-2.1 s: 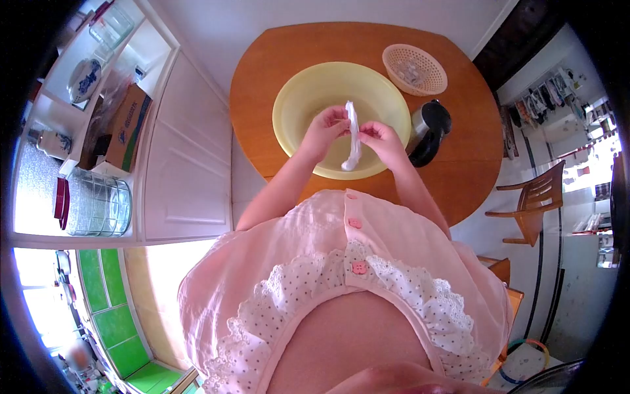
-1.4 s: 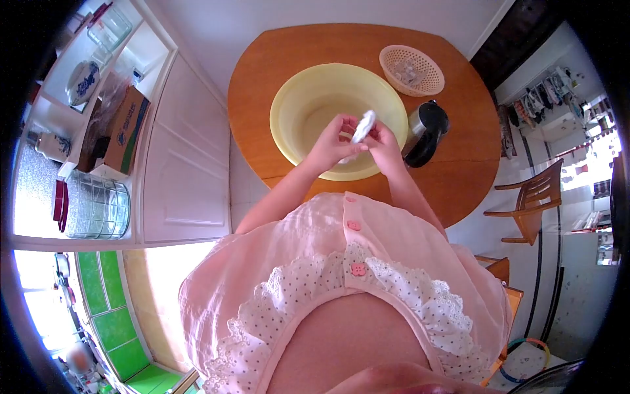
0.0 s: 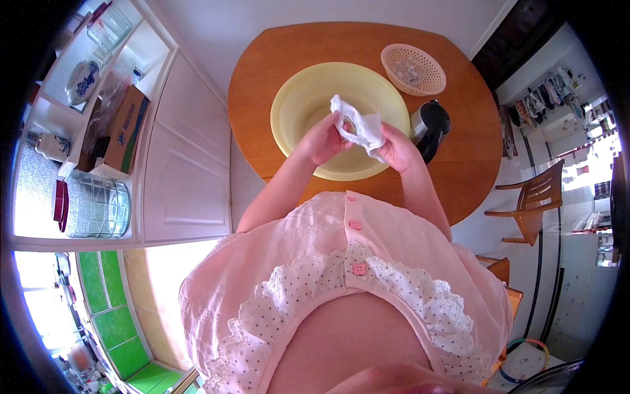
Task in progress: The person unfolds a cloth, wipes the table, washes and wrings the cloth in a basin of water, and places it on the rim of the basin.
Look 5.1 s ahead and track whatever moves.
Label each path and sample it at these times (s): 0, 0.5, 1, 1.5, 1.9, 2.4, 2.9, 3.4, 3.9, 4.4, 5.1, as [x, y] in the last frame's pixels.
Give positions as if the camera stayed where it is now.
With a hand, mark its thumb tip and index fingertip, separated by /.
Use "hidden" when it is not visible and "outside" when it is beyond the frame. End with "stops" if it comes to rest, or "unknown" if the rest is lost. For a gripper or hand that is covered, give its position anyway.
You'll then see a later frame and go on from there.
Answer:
white cloth: [360, 127] [369, 129] [365, 126] [362, 131] [359, 133] [357, 139] [367, 143] [357, 150] [353, 147] [359, 144] [373, 144]
left hand: [338, 113]/[349, 115] [366, 137]/[364, 131] [349, 126]/[353, 124] [354, 133]/[352, 128] [360, 142]/[357, 138] [347, 133]/[352, 131] [347, 136]/[349, 130] [355, 141]/[355, 137] [344, 132]/[346, 133] [338, 122]/[342, 124] [354, 141]/[356, 138]
right hand: [384, 122]/[373, 118] [374, 128]/[378, 118] [382, 124]/[380, 118] [372, 130]/[368, 130] [367, 133]/[366, 131] [372, 134]/[370, 127] [382, 133]/[379, 131] [368, 145]/[364, 139] [390, 132]/[387, 129] [381, 131]/[375, 124] [395, 124]/[381, 118]

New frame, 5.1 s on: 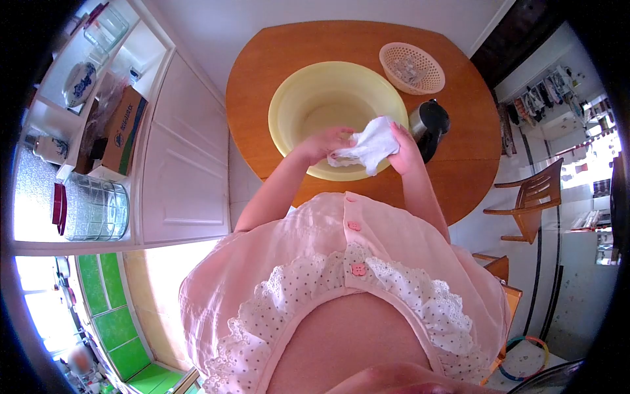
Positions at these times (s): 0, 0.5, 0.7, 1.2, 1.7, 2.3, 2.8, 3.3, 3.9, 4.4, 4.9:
white cloth: [372, 144] [376, 137] [374, 139] [384, 133] [375, 135] [358, 134] [366, 128] [406, 162] [438, 198] [448, 201] [450, 205]
left hand: [353, 141]/[355, 138] [334, 123]/[337, 120] [335, 122]/[336, 117] [322, 119]/[324, 114] [317, 105]/[322, 105] [359, 123]/[362, 115] [358, 136]/[359, 121] [383, 163]/[385, 160] [425, 185]/[427, 180] [419, 214]/[426, 199] [433, 215]/[437, 209]
right hand: [394, 124]/[380, 118] [412, 122]/[400, 115] [411, 122]/[398, 118] [427, 120]/[415, 114] [413, 120]/[403, 117] [370, 128]/[367, 123] [387, 115]/[384, 114] [444, 153]/[436, 148] [460, 202]/[455, 199] [466, 188]/[460, 186] [468, 194]/[463, 190]

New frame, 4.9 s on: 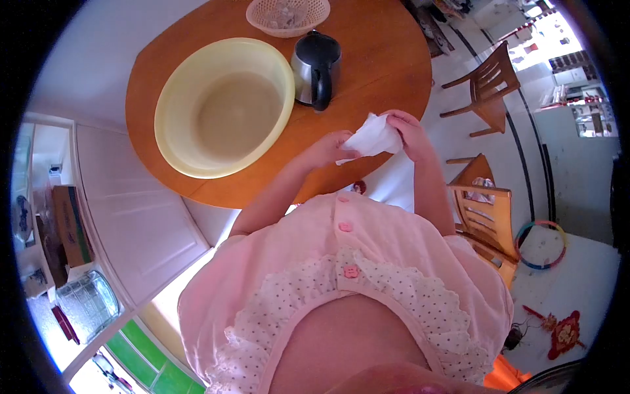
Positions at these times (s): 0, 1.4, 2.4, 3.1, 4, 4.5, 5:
white cloth: [373, 138] [457, 65] [457, 43] [444, 71] [424, 58] [426, 53] [429, 50]
left hand: [357, 158]/[361, 148] [456, 69]/[457, 64] [464, 47]/[454, 40] [440, 72]/[437, 73] [430, 62]/[424, 56] [433, 59]/[428, 52] [436, 55]/[430, 47]
right hand: [389, 118]/[381, 116] [461, 61]/[456, 62] [462, 47]/[450, 42] [447, 66]/[441, 70] [417, 49]/[413, 58] [422, 44]/[418, 53] [424, 43]/[421, 48]

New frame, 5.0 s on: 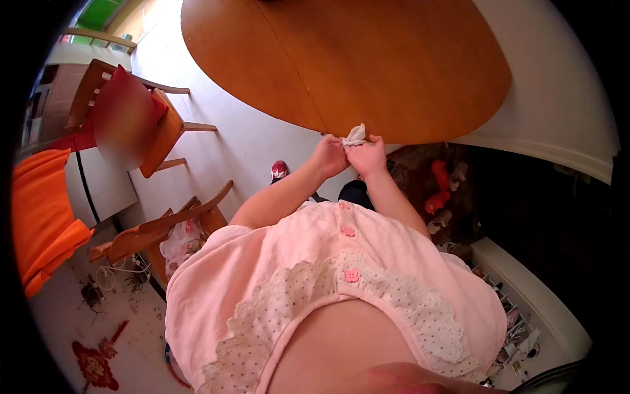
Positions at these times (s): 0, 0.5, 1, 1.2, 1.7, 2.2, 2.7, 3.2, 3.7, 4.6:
white cloth: [354, 136] [367, 139] [392, 144] [390, 148] [397, 140] [405, 138] [411, 147] [447, 141] [447, 141] [343, 142]
left hand: [340, 138]/[357, 134] [358, 142]/[374, 140] [394, 147]/[400, 144] [384, 144]/[391, 140] [391, 144]/[404, 141] [401, 146]/[414, 143] [410, 146]/[414, 142] [448, 140]/[452, 139] [441, 138]/[446, 132] [333, 138]/[340, 128]
right hand: [371, 134]/[359, 126] [389, 138]/[370, 130] [411, 136]/[396, 129] [403, 132]/[390, 127] [413, 133]/[395, 129] [434, 141]/[406, 135] [432, 127]/[409, 125] [463, 125]/[440, 132] [456, 124]/[442, 125] [349, 120]/[338, 123]

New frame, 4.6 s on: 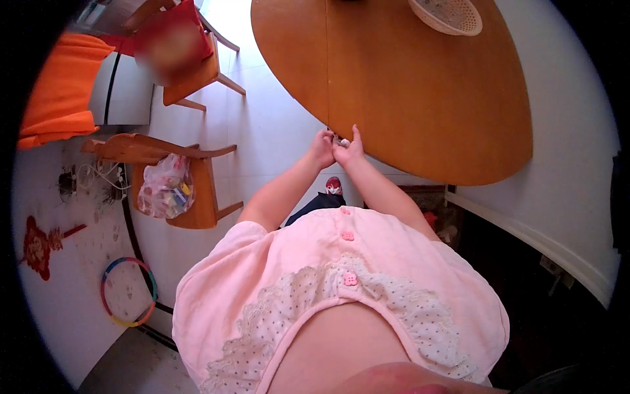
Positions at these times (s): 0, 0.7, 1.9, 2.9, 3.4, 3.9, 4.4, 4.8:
white cloth: [342, 142] [376, 162] [453, 186] [392, 171] [408, 179] [458, 190] [475, 188] [469, 188]
left hand: [333, 133]/[344, 128] [377, 156]/[385, 154] [429, 169]/[446, 170] [363, 140]/[383, 145] [385, 150]/[400, 150] [446, 169]/[452, 166] [467, 171]/[474, 169] [453, 172]/[460, 169]
right hand: [355, 125]/[345, 125] [397, 147]/[385, 143] [468, 174]/[454, 168] [425, 165]/[406, 153] [438, 166]/[419, 158] [480, 174]/[461, 173] [489, 178]/[479, 173] [478, 177]/[468, 172]

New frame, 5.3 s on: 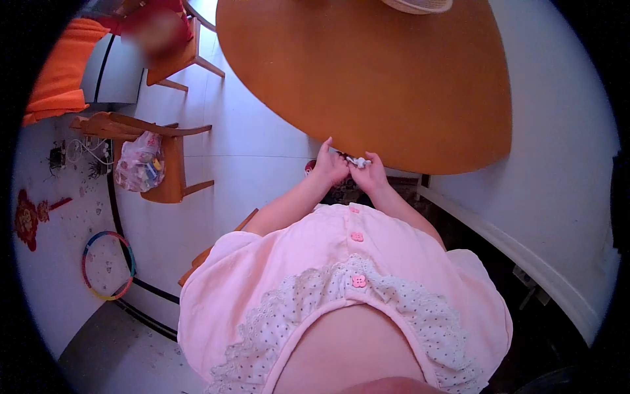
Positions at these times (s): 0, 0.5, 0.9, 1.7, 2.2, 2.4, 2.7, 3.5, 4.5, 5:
white cloth: [358, 162] [314, 151] [292, 151] [273, 118] [284, 125] [285, 127] [282, 122] [282, 123] [284, 128] [286, 119]
left hand: [332, 136]/[351, 138] [307, 134]/[314, 137] [287, 141]/[288, 135] [257, 105]/[274, 111] [273, 100]/[288, 100] [269, 110]/[285, 111] [273, 100]/[287, 101] [270, 101]/[281, 106] [268, 105]/[280, 110] [266, 103]/[279, 109]
right hand: [367, 152]/[358, 146] [316, 148]/[313, 143] [290, 146]/[286, 140] [286, 125]/[283, 117] [303, 120]/[300, 111] [302, 131]/[298, 121] [284, 115]/[293, 111] [302, 126]/[301, 117] [296, 136]/[294, 126] [297, 130]/[293, 119]

